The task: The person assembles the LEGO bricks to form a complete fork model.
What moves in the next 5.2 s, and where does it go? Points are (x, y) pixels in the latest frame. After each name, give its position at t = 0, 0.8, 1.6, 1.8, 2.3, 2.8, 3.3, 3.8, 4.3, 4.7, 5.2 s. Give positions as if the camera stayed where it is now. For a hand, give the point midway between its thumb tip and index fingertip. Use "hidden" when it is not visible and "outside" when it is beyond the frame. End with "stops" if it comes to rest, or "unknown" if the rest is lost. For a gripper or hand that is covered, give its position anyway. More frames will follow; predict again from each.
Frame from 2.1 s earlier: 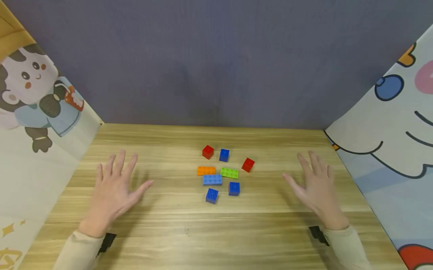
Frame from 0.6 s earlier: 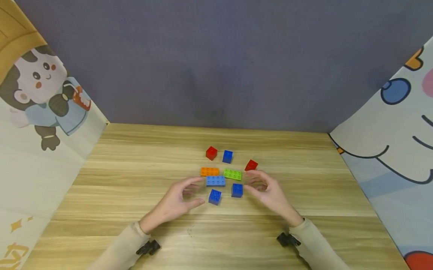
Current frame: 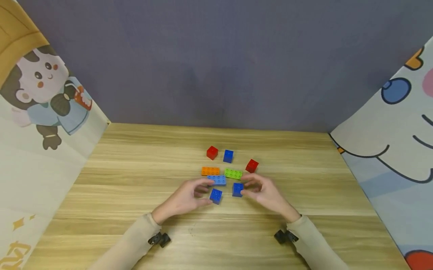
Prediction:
dark blue square LEGO brick: (238, 190) (238, 189) (237, 186) (237, 185) (236, 184) (232, 185) (228, 186) (223, 188) (221, 189) stops
right hand: (243, 188) (241, 191) (240, 188) (240, 187) (238, 185) (234, 186) (230, 187) (225, 189) (222, 191) stops

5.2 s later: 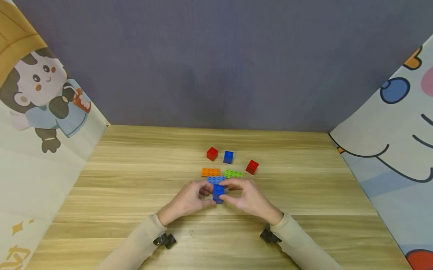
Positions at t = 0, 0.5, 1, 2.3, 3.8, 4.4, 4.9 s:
dark blue square LEGO brick: (217, 199) (217, 199) (217, 199) (218, 199) (198, 190) (184, 180) (178, 177)
dark blue square LEGO brick: (219, 191) (219, 192) (219, 192) (218, 192) (197, 183) (182, 173) (176, 169)
left hand: (217, 200) (217, 200) (217, 200) (219, 194) (197, 185) (181, 174) (174, 170)
right hand: (221, 193) (220, 195) (220, 195) (220, 195) (229, 188) (230, 184) (228, 183)

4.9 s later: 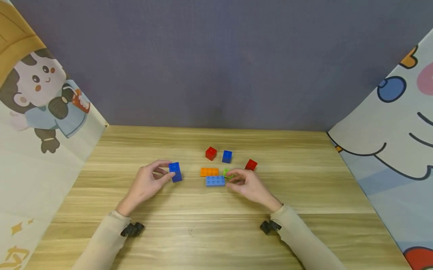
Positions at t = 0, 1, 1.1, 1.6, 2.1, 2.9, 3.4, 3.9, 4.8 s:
orange flat LEGO brick: (210, 173) (210, 173) (210, 173) (210, 173) (211, 172) (211, 172) (211, 172) (212, 171) (215, 193)
left hand: (173, 170) (187, 170) (193, 172) (209, 179) (208, 173) (209, 172) (210, 173) (211, 171) (215, 194)
right hand: (227, 183) (227, 181) (227, 181) (227, 180) (234, 176) (238, 176) stops

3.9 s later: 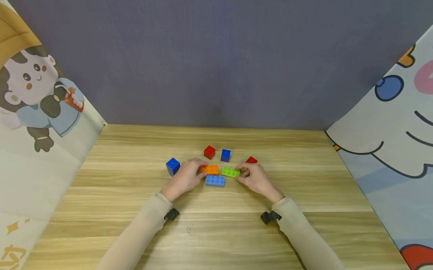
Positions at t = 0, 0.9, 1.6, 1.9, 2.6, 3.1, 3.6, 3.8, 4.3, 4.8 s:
orange flat LEGO brick: (210, 170) (213, 192) (213, 185) (212, 184) (211, 187) stops
lime green flat LEGO brick: (231, 173) (231, 173) (231, 171) (233, 171) (232, 186) (230, 189) stops
left hand: (209, 170) (213, 194) (213, 186) (212, 185) (210, 188) stops
right hand: (237, 175) (237, 176) (238, 175) (240, 175) (239, 189) (236, 191) stops

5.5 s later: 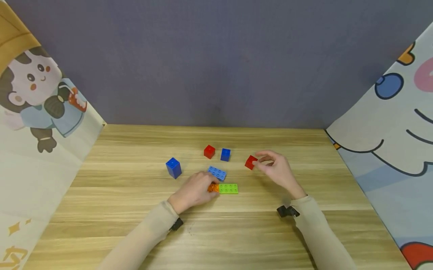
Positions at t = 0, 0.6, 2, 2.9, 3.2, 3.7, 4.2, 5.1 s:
red square LEGO brick: (251, 162) (251, 162) (248, 167) (242, 175) (238, 179) (236, 183) (235, 185) (235, 187)
right hand: (256, 159) (258, 161) (254, 167) (247, 176) (243, 180) (240, 184) (239, 186) (238, 190)

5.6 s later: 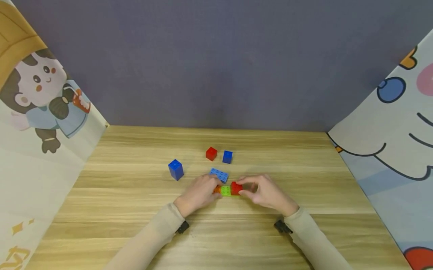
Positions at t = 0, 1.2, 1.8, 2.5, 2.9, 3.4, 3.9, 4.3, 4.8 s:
dark blue square LEGO brick: (227, 157) (227, 157) (227, 157) (227, 157) (227, 157) (228, 157) (228, 159) (227, 166) (224, 177)
left hand: (224, 192) (225, 192) (215, 192) stops
right hand: (240, 191) (239, 188) (241, 170) (235, 158) (232, 155) (230, 157) (231, 158) (229, 164) (226, 176)

